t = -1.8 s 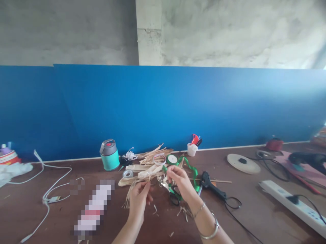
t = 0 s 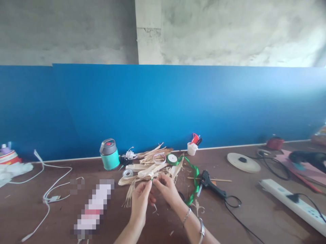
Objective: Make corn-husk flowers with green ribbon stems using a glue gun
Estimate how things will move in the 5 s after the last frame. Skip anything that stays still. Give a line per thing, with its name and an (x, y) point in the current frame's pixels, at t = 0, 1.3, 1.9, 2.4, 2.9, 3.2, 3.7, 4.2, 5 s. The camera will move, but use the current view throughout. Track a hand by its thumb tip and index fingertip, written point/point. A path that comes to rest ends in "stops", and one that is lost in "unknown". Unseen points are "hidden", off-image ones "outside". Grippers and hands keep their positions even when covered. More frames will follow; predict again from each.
corn-husk flower: (151, 176) (153, 176) (153, 176) (144, 162) (141, 149) (156, 158) (158, 163) stops
green satin ribbon: (193, 197) (193, 197) (193, 196) (156, 179) (163, 171) (165, 186) (161, 189) (159, 190) (159, 191)
left hand: (152, 181)/(153, 187) (152, 180)/(152, 191) (152, 180)/(152, 188) (144, 169)/(142, 178) (140, 154)/(140, 164) (158, 160)/(152, 173) (159, 167)/(153, 175) (157, 167)/(157, 166) (156, 169)/(158, 172)
right hand: (153, 179)/(158, 185) (154, 178)/(156, 184) (154, 180)/(159, 174) (166, 193)/(164, 190) (183, 175)/(182, 175) (171, 163)/(166, 146) (166, 167)/(159, 168) stops

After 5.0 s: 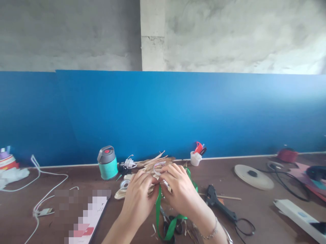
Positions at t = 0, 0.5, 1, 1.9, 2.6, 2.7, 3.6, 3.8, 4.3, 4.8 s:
green satin ribbon: (158, 211) (160, 209) (173, 217) (174, 217) (183, 219) (183, 219) (182, 219) stops
left hand: (156, 184)/(158, 188) (152, 179)/(153, 181) (156, 178)/(153, 181) (157, 179)/(155, 183) (158, 186)/(155, 186) (158, 185)/(154, 186) (155, 191)/(155, 192) (155, 192)/(153, 192) (158, 191)/(156, 191) (159, 184)/(158, 183)
right hand: (165, 182)/(159, 183) (167, 182)/(162, 161) (157, 178)/(157, 182) (158, 178)/(158, 181) (158, 183)/(159, 185) (157, 184)/(158, 186) (156, 191)/(159, 188) (156, 191)/(157, 186) (157, 191)/(159, 188) (158, 178)/(161, 183)

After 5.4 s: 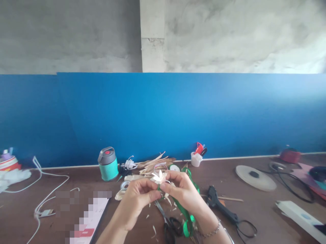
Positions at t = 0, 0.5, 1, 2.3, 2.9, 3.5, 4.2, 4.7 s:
corn-husk flower: (159, 178) (159, 179) (159, 175) (155, 178) (155, 177) (153, 178) (153, 175) (152, 178)
green satin ribbon: (185, 218) (183, 217) (183, 218) (186, 218) (185, 217) (184, 214) (184, 212) (183, 211)
left hand: (163, 191)/(158, 191) (159, 191)/(156, 191) (159, 184)/(156, 181) (160, 184)/(156, 190) (159, 182)/(157, 187) (160, 185)/(158, 187) (158, 180)/(155, 185) (158, 183)/(154, 188)

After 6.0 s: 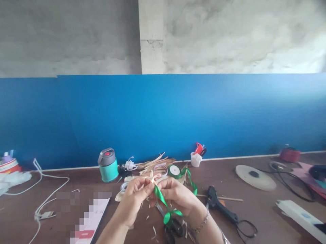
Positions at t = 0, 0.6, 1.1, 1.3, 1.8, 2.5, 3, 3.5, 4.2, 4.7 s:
corn-husk flower: (152, 178) (153, 177) (144, 174) (144, 173) (147, 176) (155, 179) (155, 181) (156, 179) (152, 175) (154, 175)
green satin ribbon: (163, 201) (163, 202) (161, 186) (168, 203) (159, 186) (175, 206) (171, 206) (166, 207) (171, 213) (176, 214)
left hand: (155, 181)/(156, 191) (157, 182)/(156, 187) (152, 177)/(154, 176) (152, 176)/(152, 178) (154, 181)/(150, 186) (157, 184)/(156, 187) (160, 187)/(150, 176) (156, 185)/(149, 169) (154, 181)/(156, 181) (158, 181)/(157, 185)
right hand: (155, 191)/(152, 199) (151, 191)/(155, 194) (158, 175)/(152, 188) (157, 179)/(160, 190) (162, 183)/(165, 189) (162, 181)/(159, 183) (156, 184)/(158, 187) (153, 185)/(158, 186) (153, 181)/(155, 179) (156, 179)/(159, 185)

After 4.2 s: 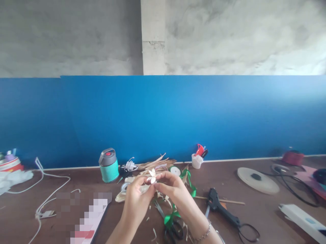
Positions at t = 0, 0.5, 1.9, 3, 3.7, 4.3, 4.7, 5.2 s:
green satin ribbon: (172, 215) (177, 216) (177, 214) (172, 219) (168, 208) (171, 215) (170, 214) (171, 217)
left hand: (155, 182)/(156, 182) (159, 182)/(158, 186) (158, 181)/(157, 182) (157, 183)/(158, 191) (156, 179)/(157, 181) (155, 181)/(156, 189) (155, 181)/(154, 188) (156, 184)/(155, 192)
right hand: (154, 182)/(156, 180) (157, 180)/(160, 186) (159, 187)/(158, 192) (158, 195)/(161, 199) (155, 181)/(160, 189) (155, 189)/(160, 195) (153, 189)/(159, 192) (154, 195)/(161, 197)

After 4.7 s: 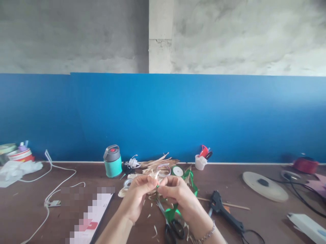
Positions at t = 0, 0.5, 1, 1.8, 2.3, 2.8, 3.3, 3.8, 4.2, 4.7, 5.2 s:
green satin ribbon: (172, 213) (174, 216) (170, 206) (174, 215) (171, 217) (172, 210) (172, 215) (174, 215) (171, 215) (172, 210) (177, 218)
left hand: (158, 180)/(157, 187) (159, 183)/(158, 190) (160, 178)/(157, 183) (160, 183)/(157, 191) (160, 183)/(161, 193) (161, 180)/(158, 184) (160, 180)/(157, 190) (159, 180)/(157, 189) (158, 180)/(158, 191) (161, 180)/(157, 185) (161, 183)/(159, 194)
right hand: (156, 188)/(162, 190) (157, 193)/(163, 195) (157, 184)/(159, 188) (156, 191)/(159, 192) (156, 195)/(164, 198) (156, 184)/(162, 190) (157, 190)/(162, 191) (156, 186)/(160, 192) (159, 189)/(163, 195) (157, 185)/(160, 190) (158, 194)/(162, 198)

